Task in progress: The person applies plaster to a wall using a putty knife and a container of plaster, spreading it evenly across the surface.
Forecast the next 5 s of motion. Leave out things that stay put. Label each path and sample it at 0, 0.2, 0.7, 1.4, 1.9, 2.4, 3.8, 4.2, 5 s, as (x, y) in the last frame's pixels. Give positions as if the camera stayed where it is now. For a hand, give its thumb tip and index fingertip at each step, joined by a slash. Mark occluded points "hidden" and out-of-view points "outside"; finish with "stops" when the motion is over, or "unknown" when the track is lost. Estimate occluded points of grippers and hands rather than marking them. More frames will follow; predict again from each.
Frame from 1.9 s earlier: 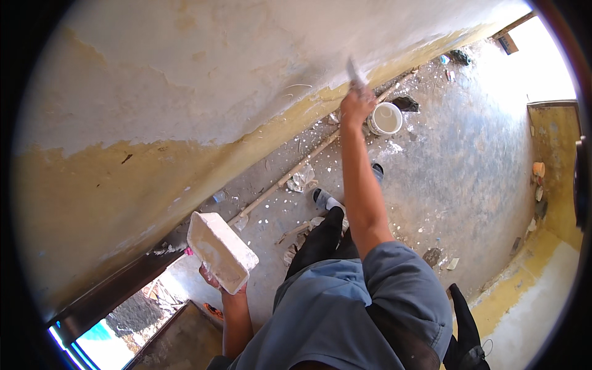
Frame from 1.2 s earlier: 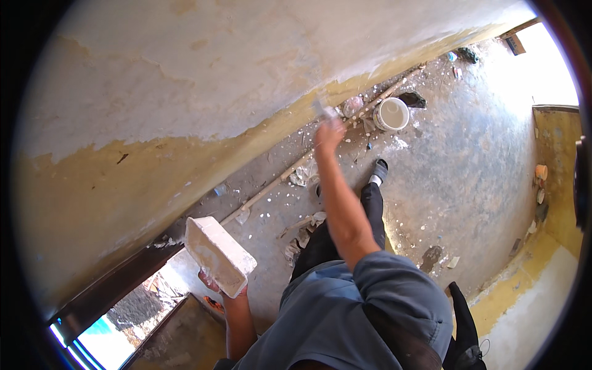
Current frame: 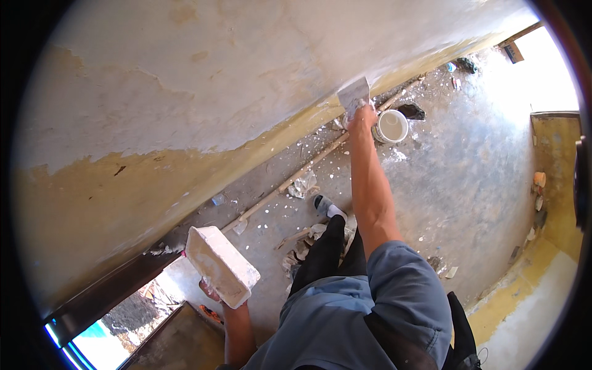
wide metal putty knife: (355, 98) (321, 105) (385, 70) (309, 125) (358, 98) (327, 109) (287, 140) (343, 86) (256, 153)
right hand: (362, 100)/(362, 97) (324, 117)/(324, 112) (389, 79)/(391, 72) (312, 130)/(307, 123) (360, 107)/(360, 102) (339, 113)/(334, 107) (299, 146)/(296, 140) (345, 96)/(346, 90) (273, 154)/(269, 143)

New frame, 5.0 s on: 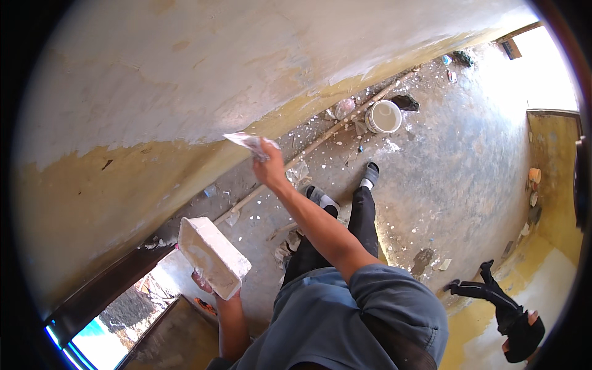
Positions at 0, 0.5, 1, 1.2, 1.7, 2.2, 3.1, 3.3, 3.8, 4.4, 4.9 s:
wide metal putty knife: (248, 142) (264, 128) (300, 94) (270, 139) (338, 86) (370, 61) (269, 166) (327, 159) (419, 120) (349, 146) (354, 154)
rectangular plastic plaster tub: (213, 256) (212, 258) (214, 254) (213, 256) (213, 259) (216, 259) (220, 249) (244, 223) (298, 181) (281, 201) (247, 202)
left hand: (193, 273)/(203, 245) (194, 273)/(204, 248) (194, 267)/(204, 242) (194, 270)/(202, 246) (193, 275)/(204, 249) (195, 273)/(207, 247) (196, 262)/(210, 235) (221, 237)/(238, 207) (261, 194)/(281, 155) (249, 222)/(252, 179) (212, 233)/(225, 190)
right hand: (265, 143)/(262, 132) (269, 140)/(270, 132) (294, 112)/(301, 100) (274, 154)/(276, 142) (341, 98)/(340, 90) (378, 71)/(375, 66) (274, 170)/(276, 164) (341, 164)/(343, 158) (460, 150)/(451, 125) (386, 174)/(378, 152) (362, 168)/(349, 151)

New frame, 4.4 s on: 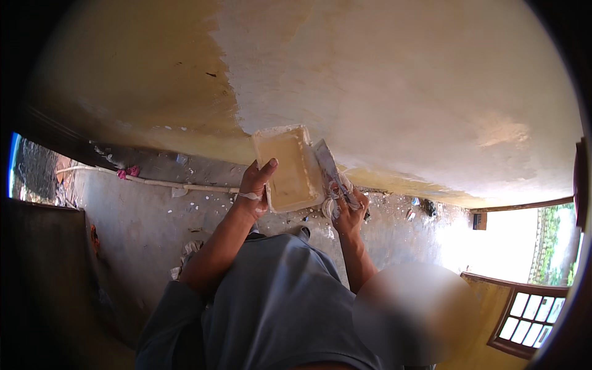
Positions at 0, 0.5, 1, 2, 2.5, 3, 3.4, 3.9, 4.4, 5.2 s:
wide metal putty knife: (328, 170) (325, 179) (292, 145) (278, 146) (305, 149) (276, 158) (271, 145) (272, 153) (271, 144) (268, 141)
rectangular plastic plaster tub: (289, 168) (274, 158) (259, 158) (273, 155) (268, 157) (189, 164) (163, 179) (160, 183) (163, 181) (173, 174)
left hand: (275, 162)/(281, 153) (254, 154)/(264, 147) (243, 153)/(250, 147) (264, 156)/(262, 146) (244, 156)/(258, 146) (163, 165)/(183, 155) (139, 180)/(154, 173) (137, 179)/(151, 174) (140, 176)/(159, 168) (146, 172)/(162, 167)
right hand: (335, 191)/(337, 181) (324, 189)/(324, 177) (309, 130)/(315, 119) (278, 152)/(285, 133) (324, 138)/(323, 134) (283, 161)/(282, 158) (276, 143)/(278, 139) (275, 152)/(276, 150) (272, 142)/(276, 141) (261, 136)/(264, 135)

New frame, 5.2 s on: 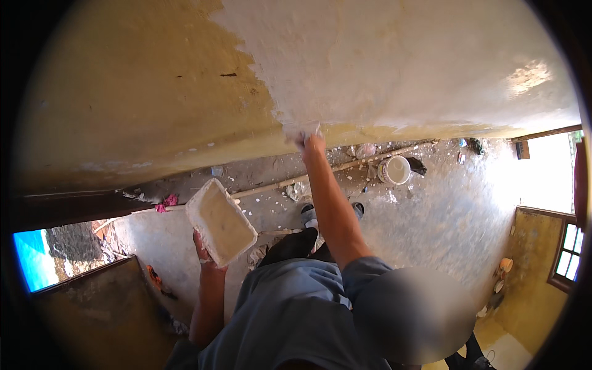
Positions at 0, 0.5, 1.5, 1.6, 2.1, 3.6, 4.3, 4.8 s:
wide metal putty knife: (303, 135) (296, 121) (315, 130) (310, 123) (308, 116) (294, 167) (289, 172) (298, 172)
rectangular plastic plaster tub: (221, 222) (219, 233) (220, 227) (219, 228) (220, 229) (277, 186) (281, 185) (286, 187)
left hand: (191, 237)/(204, 220) (192, 243)/(206, 226) (194, 234)/(208, 217) (194, 235)/(208, 218) (193, 236)/(208, 218) (256, 197)/(269, 169) (259, 192)/(271, 166) (267, 187)/(274, 170)
right hand: (293, 133)/(296, 131) (302, 124)/(304, 118) (307, 125)/(311, 120) (307, 120)/(311, 114) (318, 125)/(320, 118) (302, 176)/(315, 145) (297, 185)/(313, 153) (309, 161)/(310, 155)

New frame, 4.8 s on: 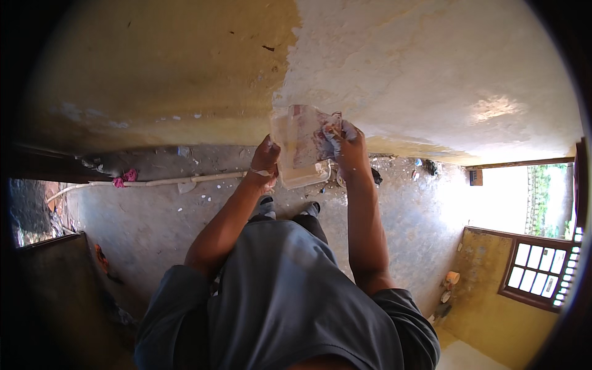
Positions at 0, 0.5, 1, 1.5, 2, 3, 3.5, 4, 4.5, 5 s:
wide metal putty knife: (314, 136) (331, 136) (324, 130) (329, 135) (338, 112) (351, 123) (342, 131) (325, 129) (309, 119) (327, 99)
rectangular plastic plaster tub: (298, 148) (213, 151) (190, 196) (200, 185) (193, 192) (198, 197) (208, 187) (202, 191) stops
left hand: (284, 142)/(287, 132) (179, 165)/(199, 145) (160, 208)/(175, 193) (170, 196)/(183, 178) (167, 202)/(175, 183) (174, 203)/(178, 190) (180, 192)/(190, 177) (172, 199)/(186, 183) stops
right hand: (328, 128)/(327, 126) (338, 138)/(335, 135) (326, 130)/(325, 127) (332, 134)/(333, 132) (335, 116)/(342, 115) (354, 122)/(354, 121) (339, 129)/(339, 127) (325, 125)/(327, 124) (309, 117)/(311, 116) (308, 112)/(310, 109)

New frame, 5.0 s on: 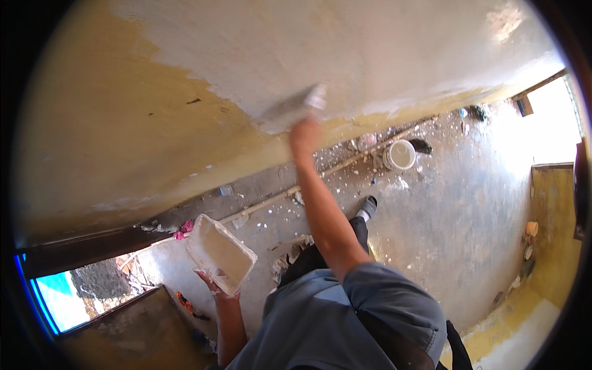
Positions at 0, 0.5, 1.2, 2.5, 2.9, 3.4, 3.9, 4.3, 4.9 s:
wide metal putty knife: (314, 102) (323, 110) (304, 142) (293, 156) (250, 136) (227, 153) (254, 143) (302, 125) (264, 149)
left hand: (194, 272)/(207, 248) (194, 273)/(205, 248) (205, 274)/(198, 251) (224, 275)/(200, 256) (193, 268)/(204, 246) (232, 277)/(200, 270) (191, 279)/(199, 261) (204, 281)/(198, 262) (202, 273)/(199, 253)
right hand: (300, 127)/(302, 122) (323, 100)/(324, 99) (306, 148)/(312, 140) (294, 160)/(294, 154) (264, 153)/(263, 139) (242, 170)/(240, 156) (257, 161)/(264, 146) (290, 138)/(300, 132) (269, 158)/(274, 146)

